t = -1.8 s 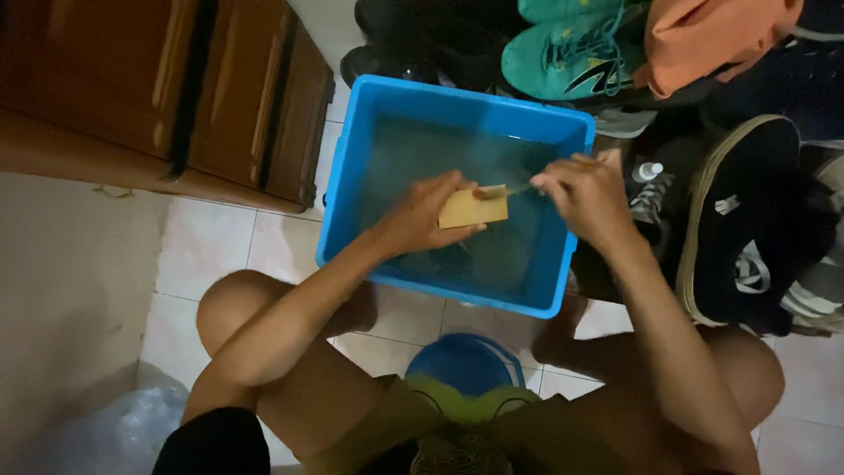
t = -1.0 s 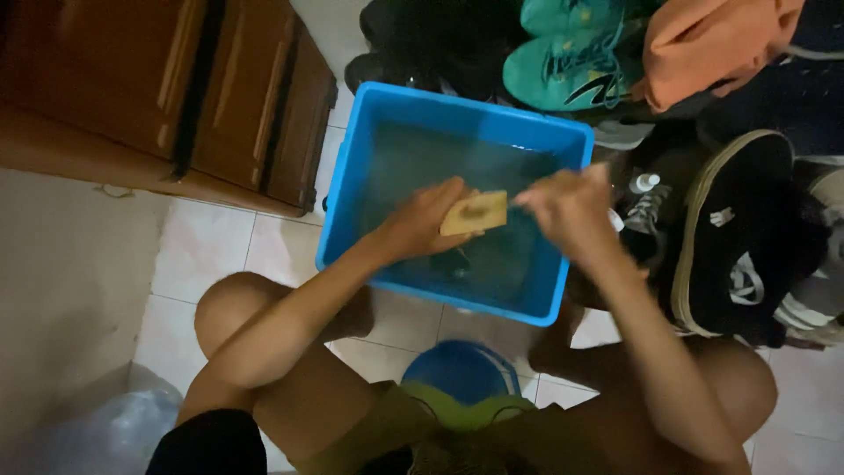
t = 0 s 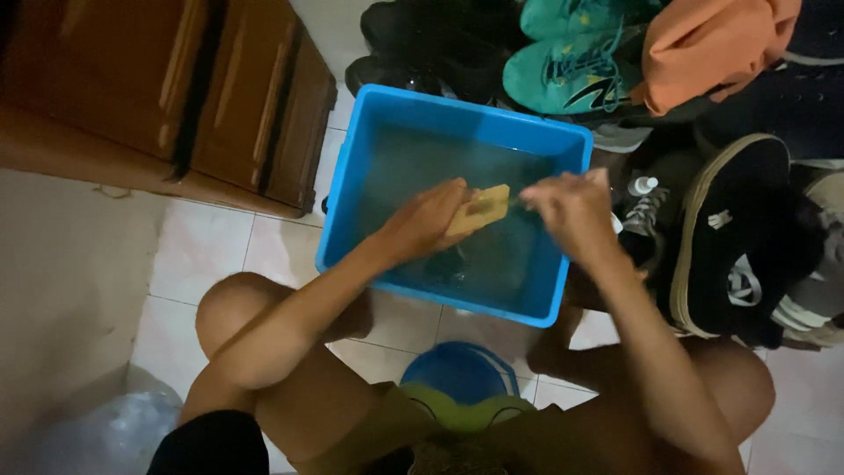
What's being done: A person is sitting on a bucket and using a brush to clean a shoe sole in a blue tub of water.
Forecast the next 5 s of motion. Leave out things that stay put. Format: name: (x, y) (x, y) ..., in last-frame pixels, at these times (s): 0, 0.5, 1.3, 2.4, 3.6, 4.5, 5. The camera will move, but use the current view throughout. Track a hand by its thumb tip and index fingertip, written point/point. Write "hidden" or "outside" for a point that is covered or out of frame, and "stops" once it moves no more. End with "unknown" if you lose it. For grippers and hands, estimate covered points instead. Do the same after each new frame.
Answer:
yellow wooden block brush: (477, 211) (475, 214) (469, 205) (477, 213) (494, 253) (474, 190) (468, 184)
toothbrush with red tip: (514, 199) (530, 192) (509, 215) (544, 177) (510, 179) (533, 173) (516, 191)
white shoelace: hidden (475, 217) hidden (480, 217) (498, 241) (480, 198) (480, 196)
left hand: (474, 229)/(474, 192) (481, 234)/(468, 196) (473, 230)/(462, 189) (481, 238)/(472, 199) (492, 281)/(499, 235) (478, 210)/(467, 177) (475, 193)/(464, 174)
right hand: (537, 189)/(538, 199) (537, 188)/(544, 198) (522, 207)/(528, 215) (553, 180)/(553, 192) (498, 207)/(498, 210) (516, 199)/(494, 210) (492, 217)/(483, 214)

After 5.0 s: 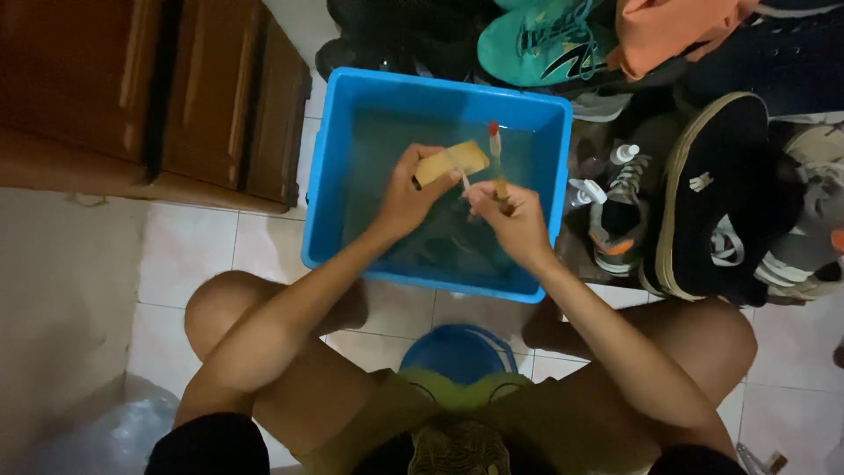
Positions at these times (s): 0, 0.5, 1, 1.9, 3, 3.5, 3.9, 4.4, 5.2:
yellow wooden block brush: (450, 165) (453, 171) (360, 86) (435, 163) (459, 188) (462, 194) (461, 196) (460, 198) (454, 198)
toothbrush with red tip: (498, 169) (471, 178) (464, 204) (522, 152) (506, 175) (506, 181) (510, 167) (508, 173) (486, 210)
white shoelace: (463, 177) (461, 176) (403, 137) (443, 163) (460, 192) (462, 198) (463, 198) (464, 200) (457, 198)
left hand: (457, 174)/(446, 155) (463, 185)/(447, 170) (375, 91)/(352, 82) (450, 184)/(430, 147) (467, 209)/(452, 173) (472, 217)/(456, 178) (471, 218)/(455, 182) (466, 220)/(453, 183) (459, 218)/(449, 180)
right hand: (476, 196)/(467, 195) (462, 196)/(463, 197) (464, 218)/(467, 219) (543, 159)/(532, 151) (516, 181)/(515, 184) (519, 178)/(523, 177) (520, 176)/(520, 180) (518, 182)/(516, 188) (513, 198)/(509, 200)

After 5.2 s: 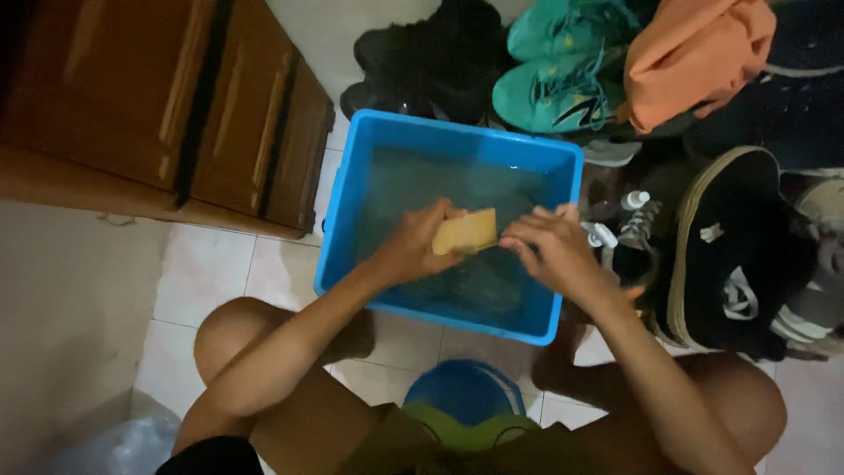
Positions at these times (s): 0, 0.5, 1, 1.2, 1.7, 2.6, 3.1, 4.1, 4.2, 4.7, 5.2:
yellow wooden block brush: (464, 232) (465, 232) (470, 233) (469, 236) (470, 231) (478, 252) (488, 263) (458, 196) (455, 197) (461, 211) (460, 206)
toothbrush with red tip: (496, 244) (499, 242) (497, 230) (495, 233) (496, 227) (489, 225) (508, 184) (513, 199) (516, 204) (508, 207) (506, 209)
white shoelace: (467, 232) (467, 232) hidden hidden hidden (481, 252) (493, 249) (469, 203) (468, 204) (467, 216) (468, 213)
left hand: (469, 252)/(460, 215) (468, 250)/(461, 213) (476, 255)/(465, 219) (477, 258)/(467, 220) (475, 255)/(467, 212) (483, 277)/(474, 226) (490, 291)/(490, 234) (461, 216)/(447, 179) (460, 218)/(447, 181) (464, 240)/(456, 181) (466, 229)/(457, 189)
right hand: (523, 234)/(519, 235) (526, 234)/(523, 237) (525, 218)/(519, 224) (520, 220)/(518, 226) (523, 215)/(521, 222) (490, 238)/(491, 232) (497, 219)/(492, 222) (484, 233)/(480, 233) stops

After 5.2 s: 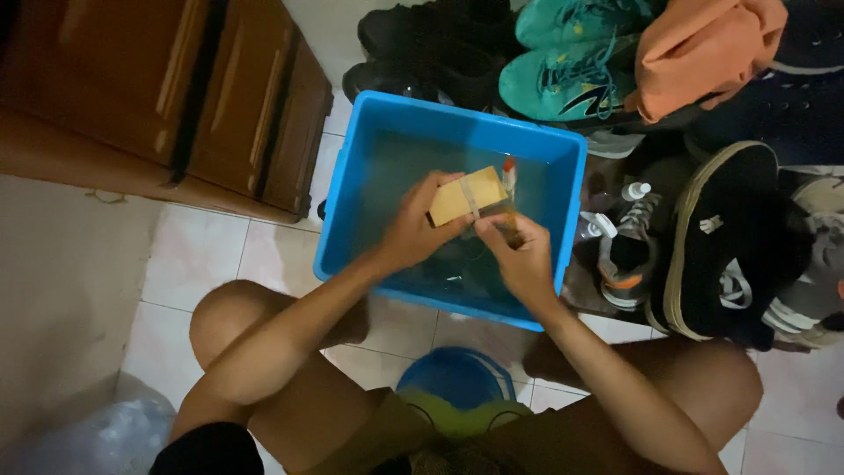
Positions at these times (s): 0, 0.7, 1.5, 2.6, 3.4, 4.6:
yellow wooden block brush: (466, 195) (447, 187) (465, 210) (465, 218) stops
toothbrush with red tip: (510, 201) (509, 198) (512, 207) (506, 217) stops
white shoelace: (472, 203) (452, 188) (467, 211) (465, 222) stops
left hand: (470, 219)/(463, 178) (455, 208)/(440, 168) (472, 232)/(463, 190) (471, 240)/(462, 203) (470, 235)/(467, 195) (475, 240)/(465, 205)
right hand: (482, 227)/(479, 227) (525, 222)/(527, 198) (534, 204)/(534, 205) (527, 214)/(523, 220) (524, 221)/(527, 220) (531, 213)/(531, 217)

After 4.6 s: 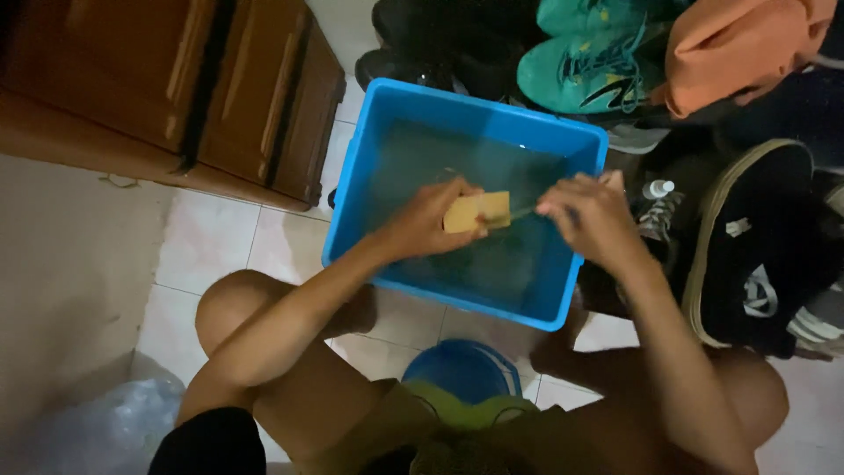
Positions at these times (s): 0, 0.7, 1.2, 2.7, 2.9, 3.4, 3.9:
yellow wooden block brush: (476, 212) (479, 213) (478, 212) (479, 240) (483, 243) (491, 261) (464, 192)
toothbrush with red tip: (521, 212) (519, 205) (526, 197) (503, 191) (498, 202) (523, 172) (536, 175)
white shoelace: (476, 214) (480, 215) (482, 215) (484, 236) (484, 235) (500, 246) (474, 194)
left hand: (484, 235)/(476, 198) (485, 236)/(478, 202) (483, 237)/(478, 198) (479, 266)/(481, 209) (482, 271)/(475, 219) (489, 289)/(507, 241) (474, 212)/(466, 173)
right hand: (543, 209)/(544, 212) (541, 202)/(539, 210) (545, 196)/(543, 199) (505, 204)/(507, 205) (492, 228)/(497, 231) (499, 204)/(498, 205) (512, 197)/(498, 201)

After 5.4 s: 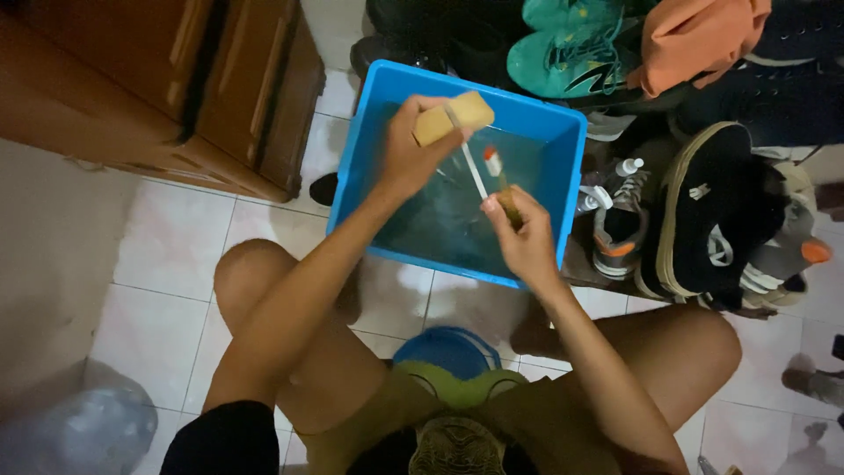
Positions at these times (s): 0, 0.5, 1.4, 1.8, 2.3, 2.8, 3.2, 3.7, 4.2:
yellow wooden block brush: (452, 119) (449, 116) (481, 176) (485, 174) (486, 177) stops
toothbrush with red tip: (502, 186) (533, 185) (514, 191) (513, 189) (516, 190) (509, 188) (522, 174) stops
white shoelace: (471, 164) (458, 189) (484, 176) (486, 174) (487, 176) (490, 180) (489, 187) stops
left hand: (467, 132)/(448, 108) (462, 133)/(446, 106) (485, 197)/(480, 159) (486, 193)/(485, 155) (492, 198)/(484, 159) (492, 201)/(486, 163) (491, 205)/(484, 166) (489, 206)/(482, 173) (488, 204)/(482, 165)
right hand: (487, 203)/(488, 208) (536, 216)/(545, 195) (535, 188)/(533, 192) (529, 186)/(532, 190) (532, 187)/(533, 190) (525, 187)/(528, 189) (534, 179)/(534, 183) stops

